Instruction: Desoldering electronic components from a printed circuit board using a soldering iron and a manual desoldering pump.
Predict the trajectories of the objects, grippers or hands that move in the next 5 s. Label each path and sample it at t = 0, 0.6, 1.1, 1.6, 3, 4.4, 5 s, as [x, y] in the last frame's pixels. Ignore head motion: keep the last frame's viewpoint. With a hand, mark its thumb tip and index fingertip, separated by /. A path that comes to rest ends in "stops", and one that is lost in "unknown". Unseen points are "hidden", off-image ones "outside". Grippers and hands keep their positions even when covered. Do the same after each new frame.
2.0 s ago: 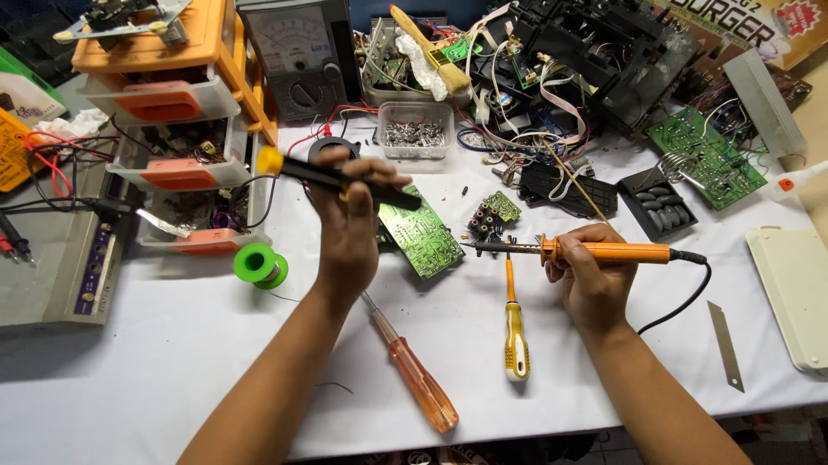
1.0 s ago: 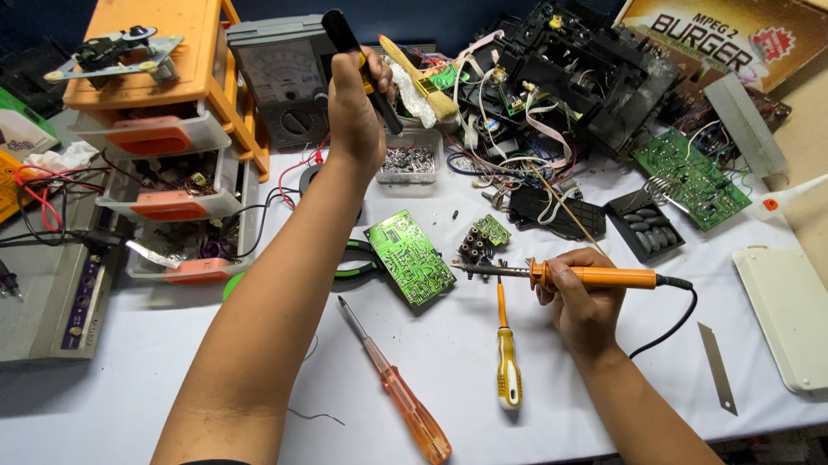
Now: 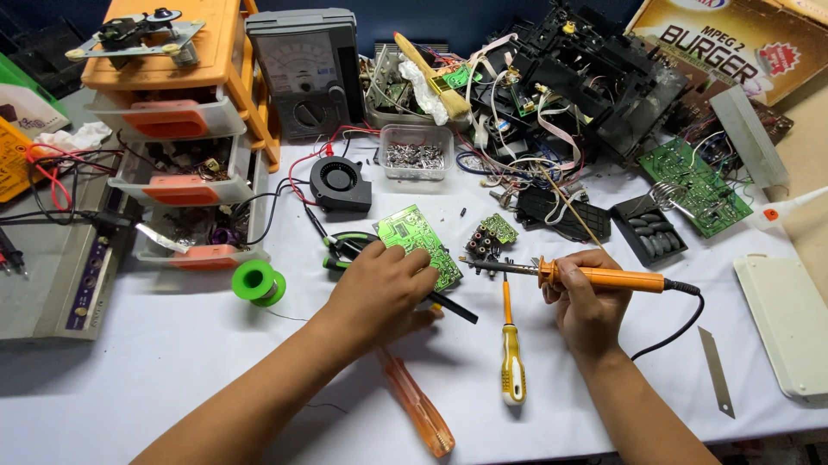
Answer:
orange soldering iron: [571, 275] [566, 274] [575, 273] [580, 272] [576, 251] [588, 266] [588, 268]
black and yellow desoldering pump: [404, 287] [375, 290] [324, 127] [314, 258] [303, 353] [317, 281] [307, 275]
thin solder wire: [317, 404] [317, 404] [317, 404] [317, 404] [317, 404] [317, 404] [301, 351]
left hand: [429, 315]/[424, 282] [396, 311]/[404, 283] [343, 142]/[362, 134] [347, 260]/[343, 243] [297, 371]/[335, 349] [315, 300]/[338, 300] [305, 389]/[303, 384]
right hand: [567, 262]/[560, 268] [562, 262]/[559, 266] [571, 260]/[564, 265] [574, 262]/[572, 272] [578, 244]/[571, 238] [591, 259]/[585, 263] [592, 262]/[590, 261]

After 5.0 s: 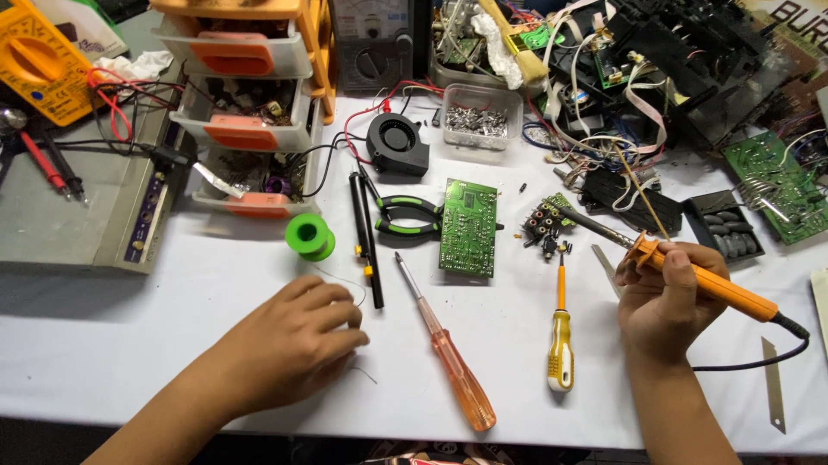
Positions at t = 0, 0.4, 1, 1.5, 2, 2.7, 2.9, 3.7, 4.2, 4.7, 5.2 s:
orange soldering iron: [668, 261] [663, 263] [661, 264] [656, 263] [645, 287] [600, 307] [595, 308] stops
thin solder wire: [352, 310] [338, 317] [342, 317] [346, 295] [349, 274] stops
left hand: [357, 348]/[355, 343] [342, 344]/[338, 370] [329, 348]/[324, 371] [404, 285]/[402, 280] [454, 266]/[447, 265] [451, 273]/[446, 273] [451, 273]/[448, 271] stops
right hand: [675, 255]/[670, 255] [669, 255]/[665, 256] [667, 255]/[660, 257] [661, 255]/[652, 255] [651, 275]/[634, 273] [593, 299]/[584, 300] [588, 301]/[580, 302] stops

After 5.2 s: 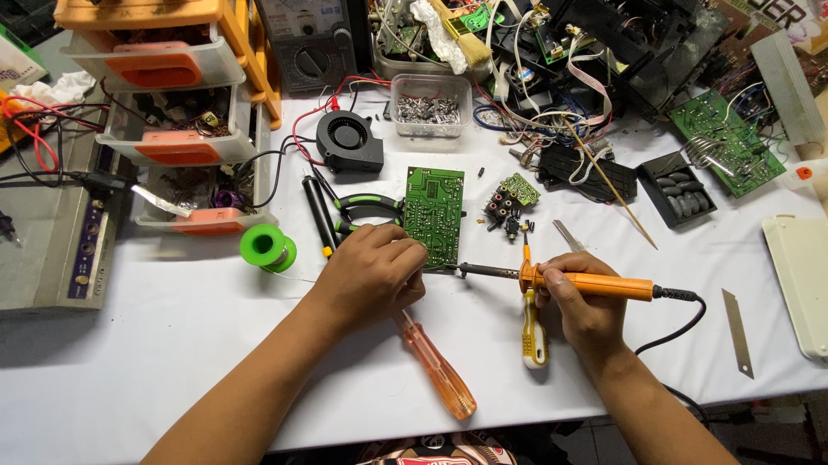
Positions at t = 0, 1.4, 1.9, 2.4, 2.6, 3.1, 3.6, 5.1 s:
orange soldering iron: [556, 280] [558, 278] [574, 276] [601, 269] [601, 269] [609, 267] [619, 264] [560, 259]
black and yellow desoldering pump: [325, 236] [325, 236] [325, 236] [325, 236] [325, 236] [330, 251] [242, 224] [392, 219]
thin solder wire: [308, 282] [308, 281] [307, 282] [303, 314] [301, 327] [297, 333] stops
left hand: [419, 267]/[417, 262] [418, 273]/[419, 264] [419, 273]/[417, 266] [341, 309]/[331, 309] [308, 347]/[306, 342] [317, 270]/[333, 271] [300, 236]/[303, 207] [403, 226]/[393, 177]
right hand: [550, 273]/[544, 274] [553, 271]/[544, 272] [571, 266]/[560, 267] [598, 258]/[590, 262] [600, 258]/[592, 264] [604, 257]/[596, 261] [613, 249]/[606, 258] [555, 251]/[545, 254]

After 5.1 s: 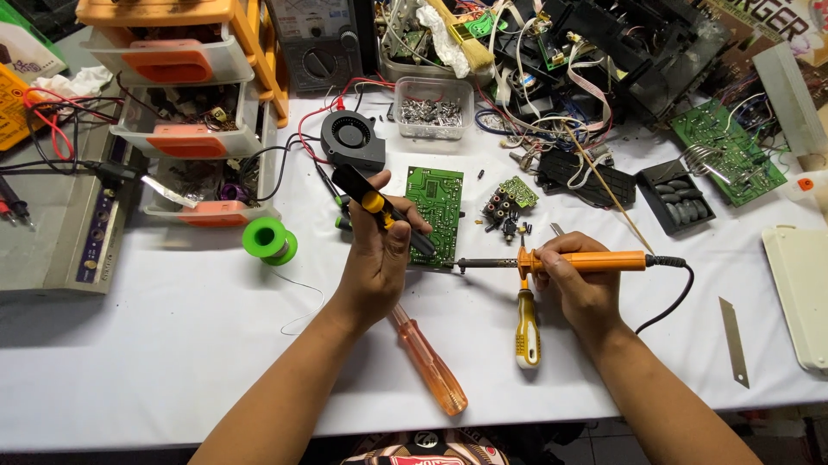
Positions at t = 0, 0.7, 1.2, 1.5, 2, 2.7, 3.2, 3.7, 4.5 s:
black and yellow desoldering pump: [386, 214] [386, 213] [389, 233] [387, 234] [388, 275] [410, 326] [391, 304] [389, 297] [379, 265]
left hand: [397, 223]/[390, 175] [398, 225]/[393, 176] [409, 243]/[403, 214] [405, 244]/[399, 216] [422, 291]/[406, 264] [440, 352]/[418, 330] [423, 323]/[406, 299] [424, 312]/[406, 287] [390, 287]/[381, 261]

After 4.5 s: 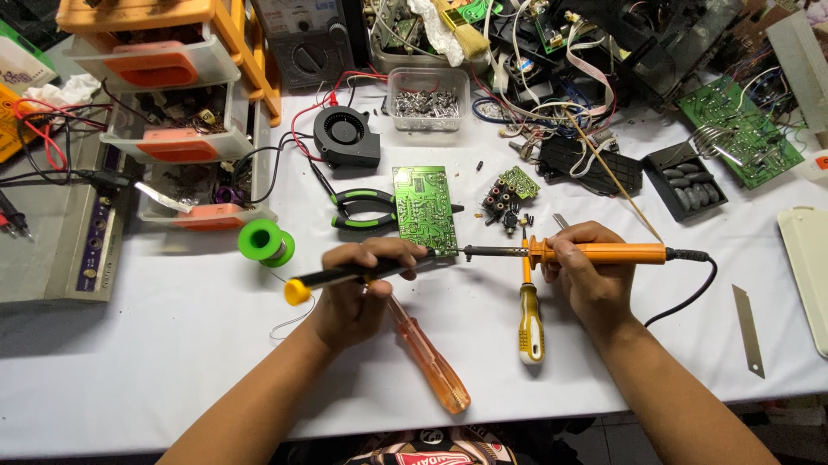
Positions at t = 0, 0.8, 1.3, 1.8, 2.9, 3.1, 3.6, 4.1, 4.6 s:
orange soldering iron: [567, 252] [581, 249] [580, 249] [579, 246] [579, 248] [579, 248] [576, 249] [619, 237] outside
black and yellow desoldering pump: [369, 269] [362, 7] [382, 2] outside outside [373, 7] [369, 21] outside [349, 252]
left hand: [382, 290]/[373, 262] outside/[376, 10] outside outside [409, 5]/outside outside/[386, 4] [363, 0]/[384, 9] [407, 1]/outside [374, 261]/[383, 244]
right hand: [561, 244]/[552, 247] [577, 238]/[569, 244] [575, 242]/[569, 246] [576, 241]/[568, 245] [575, 243]/[569, 247] [575, 243]/[567, 247] [576, 245]/[569, 249] [617, 228]/[609, 233] outside

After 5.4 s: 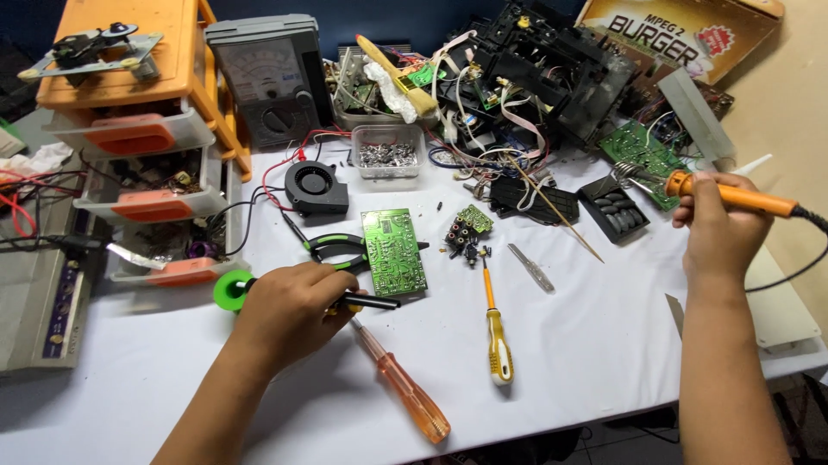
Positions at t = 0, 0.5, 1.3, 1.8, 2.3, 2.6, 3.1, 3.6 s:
black and yellow desoldering pump: [323, 294] [328, 293] [222, 367] [220, 343] [211, 334] stops
small green circuit board: [393, 252] [393, 252] [392, 253] [427, 212] [395, 248] [382, 248] [401, 248] [399, 256]
left hand: [348, 301]/[344, 292] [359, 301]/[346, 292] [263, 382]/[261, 346] [261, 361]/[259, 318] [405, 279]/[390, 192] [405, 288]/[368, 196] [361, 282]/[338, 230] [359, 286]/[347, 248]
right hand: [700, 176]/[702, 181] [622, 250]/[628, 237] [409, 303]/[361, 211] [443, 265]/[426, 167] [405, 284]/[386, 203] [396, 331]/[390, 193] [408, 301]/[405, 217] [403, 313]/[401, 226]

